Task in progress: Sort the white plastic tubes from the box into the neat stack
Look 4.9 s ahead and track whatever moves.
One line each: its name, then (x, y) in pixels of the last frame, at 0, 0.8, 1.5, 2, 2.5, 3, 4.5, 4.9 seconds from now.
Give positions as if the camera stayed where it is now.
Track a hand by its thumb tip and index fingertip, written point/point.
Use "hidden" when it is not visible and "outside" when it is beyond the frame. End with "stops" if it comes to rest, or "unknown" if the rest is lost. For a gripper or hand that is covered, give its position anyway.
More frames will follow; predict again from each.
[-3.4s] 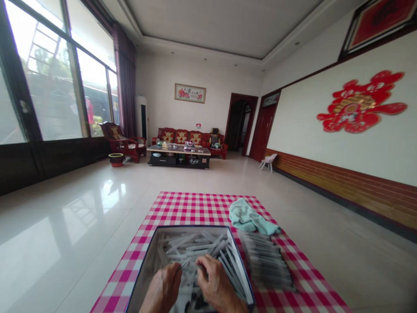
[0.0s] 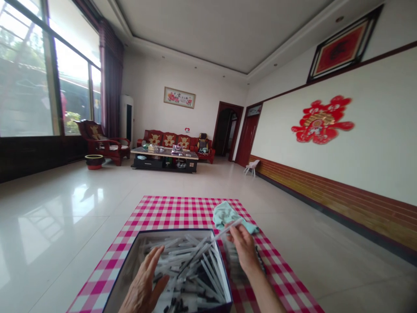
translucent white pen tube: (227, 230) (239, 245) hidden hidden hidden hidden hidden hidden
translucent white pen tube: hidden hidden hidden (163, 275) (168, 279) (164, 286) (174, 248) (181, 240)
thin dark pen refill: hidden hidden hidden hidden hidden hidden (196, 236) (200, 224)
left hand: (162, 272)/(163, 248) (162, 275)/(166, 256) (152, 272)/(155, 283) (155, 277)/(159, 287) (170, 276)/(174, 272) (162, 263)/(164, 270) (177, 252)/(183, 249) (183, 242)/(187, 241)
right hand: (232, 225)/(227, 223) (243, 256)/(236, 254) (192, 287)/(189, 293) (192, 282)/(188, 285) (180, 289)/(178, 289) (188, 283)/(181, 286) (196, 231)/(196, 233) (202, 221)/(201, 222)

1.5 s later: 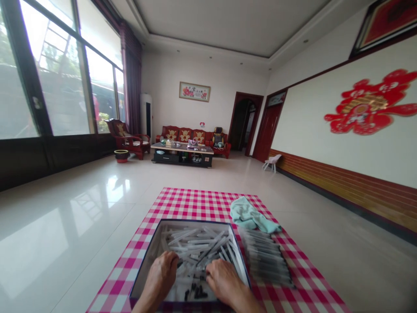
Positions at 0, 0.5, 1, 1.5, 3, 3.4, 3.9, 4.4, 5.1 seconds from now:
translucent white pen tube: hidden (184, 261) (188, 266) (185, 271) (193, 237) (200, 231) (199, 233) (196, 233) (198, 228)
thin dark pen refill: hidden hidden hidden hidden (215, 229) (219, 218) (215, 217) (208, 224) (204, 226)
left hand: (174, 257)/(177, 267) (177, 262)/(180, 271) (190, 263)/(194, 260) (183, 250)/(184, 256) (196, 242)/(201, 239) (202, 233)/(206, 233) (202, 234)/(204, 239) (200, 233)/(198, 243) (197, 233)/(202, 225)
right hand: (211, 276)/(208, 281) (210, 271)/(206, 274) (200, 276)/(198, 276) (207, 272)/(200, 274) (215, 224)/(214, 225) (220, 215)/(219, 215) (210, 220)/(208, 221) (211, 219)/(210, 217) (206, 223)/(206, 225)

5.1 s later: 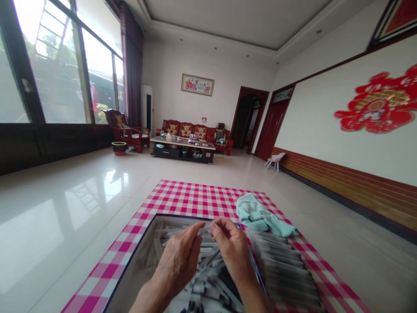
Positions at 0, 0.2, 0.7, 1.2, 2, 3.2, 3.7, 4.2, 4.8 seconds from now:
translucent white pen tube: (201, 230) (197, 234) (183, 228) (182, 228) (186, 231) (193, 237) (195, 239) (200, 242) (199, 242)
left hand: (199, 238)/(206, 226) (198, 236)/(204, 230) (184, 228)/(189, 225) (184, 231)/(191, 224) (187, 233)/(194, 231) (196, 237)/(201, 244) (198, 239)/(198, 252) (205, 241)/(203, 254) (202, 240)/(200, 253)
right hand: (212, 223)/(211, 226) (204, 228)/(200, 230) (201, 274)/(193, 278) (199, 308)/(187, 300) (201, 266)/(195, 267) (202, 234)/(200, 233) (205, 237)/(203, 237) (209, 230)/(211, 248) (209, 231)/(211, 248)

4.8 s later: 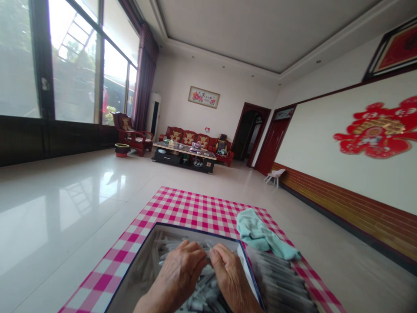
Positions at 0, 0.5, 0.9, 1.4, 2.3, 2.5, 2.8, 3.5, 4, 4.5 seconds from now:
translucent white pen tube: (201, 258) (202, 259) (201, 259) (202, 259) (186, 231) (187, 234) (189, 236) (192, 239) (199, 247) (200, 249)
left hand: (204, 256)/(202, 271) (203, 257)/(201, 270) (202, 256)/(200, 270) (204, 256)/(206, 260) (190, 237)/(192, 229) (185, 237)/(189, 233) (187, 240)/(193, 238) (192, 243)/(197, 237) (200, 249)/(207, 250) (202, 252)/(207, 261)
right hand: (212, 247)/(213, 266) (211, 253)/(211, 268) (212, 254)/(210, 267) (210, 251)/(210, 270) (201, 271)/(193, 275) (206, 278)/(195, 276) unknown

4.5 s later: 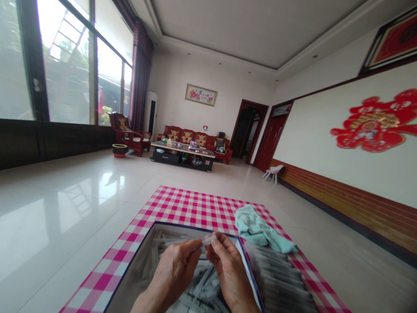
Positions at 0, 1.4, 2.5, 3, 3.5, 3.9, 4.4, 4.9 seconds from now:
translucent white pen tube: (198, 246) (202, 255) (210, 260) (212, 259) (207, 256) (202, 240) (199, 249) (272, 258)
translucent pen cap: (209, 240) (211, 253) (218, 248) (218, 250) (213, 248) (205, 229) (197, 224) hidden
left hand: (199, 249)/(204, 257) (199, 258)/(203, 262) (215, 259)/(212, 284) (218, 255)/(217, 279) (213, 253)/(207, 278) (206, 239)/(209, 257) (204, 238)/(209, 234) (201, 236)/(197, 229)
right hand: (215, 238)/(213, 235) (215, 239)/(218, 261) (227, 242)/(214, 231) (222, 240)/(216, 238) (216, 239)/(211, 238) (217, 237)/(212, 231) (198, 246)/(199, 241) (282, 267)/(273, 263)

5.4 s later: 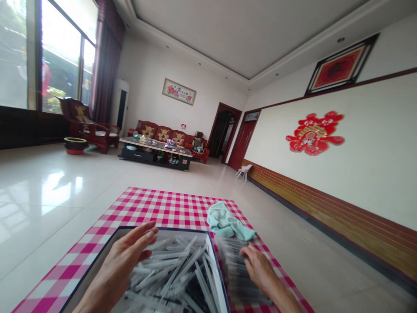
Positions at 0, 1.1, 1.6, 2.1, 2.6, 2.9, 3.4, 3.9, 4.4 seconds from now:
translucent white pen tube: hidden (180, 256) (181, 251) (162, 242) (160, 243) (159, 243) (162, 244) (163, 251) (166, 252)
thin dark pen refill: hidden hidden hidden hidden hidden (182, 240) (188, 233) (188, 237) (184, 238)
left hand: (159, 227)/(157, 223) (175, 259)/(181, 257) (173, 259)/(175, 270) (162, 245)/(168, 244) (161, 244)/(168, 237) (162, 243)/(170, 236) (164, 245)/(169, 247) (169, 251)/(175, 252) (172, 251)/(180, 248)
right hand: (250, 260)/(241, 258) (190, 254)/(184, 261) (186, 247)/(186, 243) (171, 290)/(160, 286) (162, 287)/(155, 276) (189, 230)/(188, 232) (209, 223)/(209, 224) (207, 223)/(208, 222) (197, 226)/(199, 226)

